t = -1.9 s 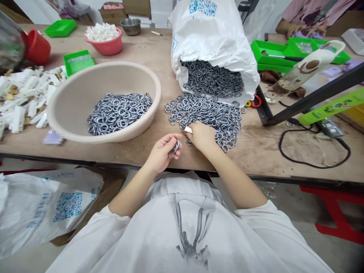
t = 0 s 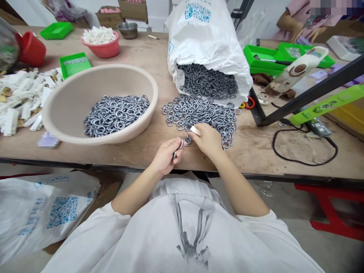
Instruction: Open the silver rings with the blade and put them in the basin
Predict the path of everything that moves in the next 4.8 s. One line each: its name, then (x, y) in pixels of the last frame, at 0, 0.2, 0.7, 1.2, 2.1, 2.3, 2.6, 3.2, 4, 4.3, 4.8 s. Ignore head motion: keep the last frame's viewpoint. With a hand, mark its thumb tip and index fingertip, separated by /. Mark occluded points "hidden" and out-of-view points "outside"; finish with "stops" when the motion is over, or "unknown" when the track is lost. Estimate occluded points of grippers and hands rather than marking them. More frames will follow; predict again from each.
small blade with cream handle: (194, 130) (187, 128) (197, 136) (193, 140) (189, 146) (188, 139) (191, 143) (191, 135) (197, 137) (187, 145) (203, 134)
small bunch of silver rings: (178, 148) (174, 146) (185, 142) (185, 146) (182, 148) (178, 150) (180, 151) (166, 147) (186, 145) (183, 145) (191, 155)
left hand: (185, 139)/(186, 146) (179, 138)/(181, 139) (188, 136)/(183, 143) (190, 137)/(187, 143) (187, 137)/(182, 144) (186, 140)/(181, 148) (186, 142)/(182, 149) (172, 137)/(173, 139) (189, 137)/(186, 145) (187, 135)/(183, 146) (193, 143)/(187, 155)
right hand: (190, 131)/(193, 130) (186, 130)/(189, 130) (188, 132)/(188, 141) (187, 141)/(185, 139) (185, 147)/(190, 156) (187, 138)/(192, 148) (184, 141)/(187, 142) (188, 139)/(188, 137) (189, 137)/(188, 138) (186, 147)/(189, 154) (201, 133)/(206, 146)

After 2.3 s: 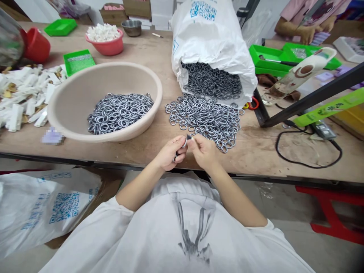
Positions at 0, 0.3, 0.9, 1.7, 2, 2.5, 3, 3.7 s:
small blade with cream handle: (191, 138) (195, 142) (193, 135) (200, 137) (190, 145) (206, 134) (198, 134) (200, 139)
small bunch of silver rings: (181, 149) (183, 150) (169, 146) (189, 144) (186, 144) (194, 154) (176, 145) (189, 145)
left hand: (190, 139)/(184, 147) (190, 141)/(185, 148) (175, 136)/(176, 138) (192, 136)/(189, 144) (191, 134)/(186, 145) (197, 143)/(190, 154) (182, 136)/(184, 137) (195, 137)/(192, 145)
right hand: (190, 137)/(195, 147) (188, 141)/(190, 141) (190, 138)/(190, 136) (192, 137)/(191, 137) (189, 147)/(192, 153) (204, 133)/(208, 145) (188, 137)/(191, 139) (191, 134)/(195, 139)

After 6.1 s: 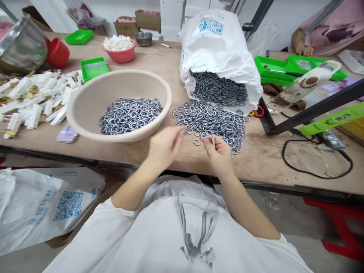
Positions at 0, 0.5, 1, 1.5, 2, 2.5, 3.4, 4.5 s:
small blade with cream handle: (213, 142) (216, 140) (216, 141) (213, 131) (214, 135) (218, 137) (207, 147) (214, 145)
small bunch of silver rings: hidden hidden (192, 126) (201, 133) (196, 130) (207, 144) (202, 148) (206, 152)
left hand: (178, 131)/(183, 127) (198, 123)/(193, 109) (194, 127)/(193, 125) (205, 131)/(201, 133) (199, 130)/(199, 132) (213, 143)/(205, 148) (209, 150)/(201, 154) (212, 150)/(202, 154)
right hand: (203, 139)/(203, 142) (218, 137)/(211, 140) (214, 140)/(210, 143) (208, 133)/(207, 130) (205, 134)/(207, 134) (213, 136)/(207, 140) (208, 147)/(207, 157) (205, 144)/(203, 148)

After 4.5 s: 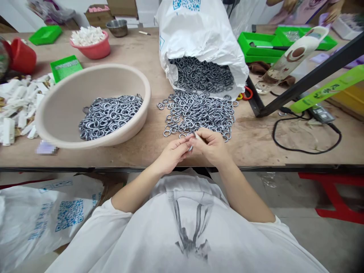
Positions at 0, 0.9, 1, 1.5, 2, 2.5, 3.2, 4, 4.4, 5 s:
small blade with cream handle: (198, 137) (199, 136) (204, 132) (202, 138) (199, 144) (214, 135) (201, 134) (196, 141) (193, 143) (186, 150)
small bunch of silver rings: (191, 146) (191, 146) (193, 148) (192, 148) (191, 143) (200, 143) (194, 141) (167, 149) (182, 146) (182, 147)
left hand: (196, 143)/(189, 148) (195, 144)/(187, 151) (196, 145)/(188, 152) (198, 144)/(192, 150) (195, 143)/(190, 148) (205, 135)/(196, 147) (199, 134)/(191, 146) (173, 138)/(173, 143) (182, 137)/(181, 149) (184, 139)/(180, 150)
right hand: (189, 138)/(189, 142) (195, 138)/(202, 148) (198, 133)/(199, 141) (194, 137)/(194, 145) (187, 144)/(188, 143) (206, 130)/(204, 140) (199, 132)/(204, 143) (184, 140)/(185, 145) (186, 141)/(188, 148) (183, 152)/(191, 161)

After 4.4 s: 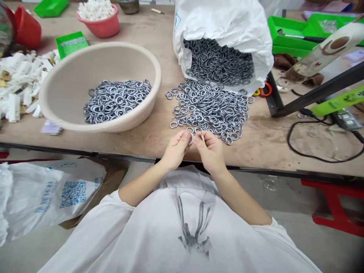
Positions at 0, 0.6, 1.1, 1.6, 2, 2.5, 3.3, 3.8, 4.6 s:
small blade with cream handle: (202, 137) (193, 144) (192, 131) (205, 133) (198, 139) (190, 142) (203, 129) (209, 132) (197, 140)
small bunch of silver rings: (189, 140) (190, 141) (174, 138) (184, 142) (189, 143) (187, 139) (182, 137) (181, 139) (189, 140)
silver ring: hidden hidden hidden (196, 142) (190, 142) (188, 137) (183, 134) hidden hidden
left hand: (192, 130)/(188, 143) (193, 132)/(187, 144) (176, 131)/(179, 136) (194, 138)/(195, 143) (195, 134)/(192, 147) (191, 130)/(186, 142) (185, 134)/(184, 138) (196, 135)/(191, 136) (193, 132)/(190, 142)
right hand: (195, 135)/(196, 142) (191, 146)/(197, 156) (191, 133)/(193, 131) (197, 135)/(197, 141) (190, 141)/(194, 136) (188, 144)/(196, 153) (200, 131)/(200, 132) (199, 131)/(200, 136) (200, 139)/(201, 149)

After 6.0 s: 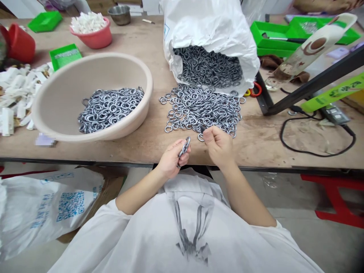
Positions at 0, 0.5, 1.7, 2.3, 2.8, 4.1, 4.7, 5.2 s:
small blade with cream handle: (204, 131) (202, 140) (190, 147) (188, 149) (197, 143) (206, 139) (200, 138) (186, 147)
small bunch of silver rings: (184, 148) (185, 146) (184, 145) (183, 146) (185, 148) (191, 139) (185, 143) (185, 143)
left hand: (190, 141)/(188, 151) (189, 139)/(188, 144) (190, 141)/(184, 147) (190, 141)/(184, 148) (193, 147)/(188, 153) (194, 139)/(189, 140) (188, 135)/(185, 148) (188, 135)/(183, 147)
right hand: (201, 131)/(203, 140) (190, 140)/(193, 147) (187, 149)/(195, 155) (185, 151)/(196, 158) (189, 145)/(190, 147) (194, 137)/(194, 140) (191, 139)/(190, 141) (184, 150)/(192, 156)

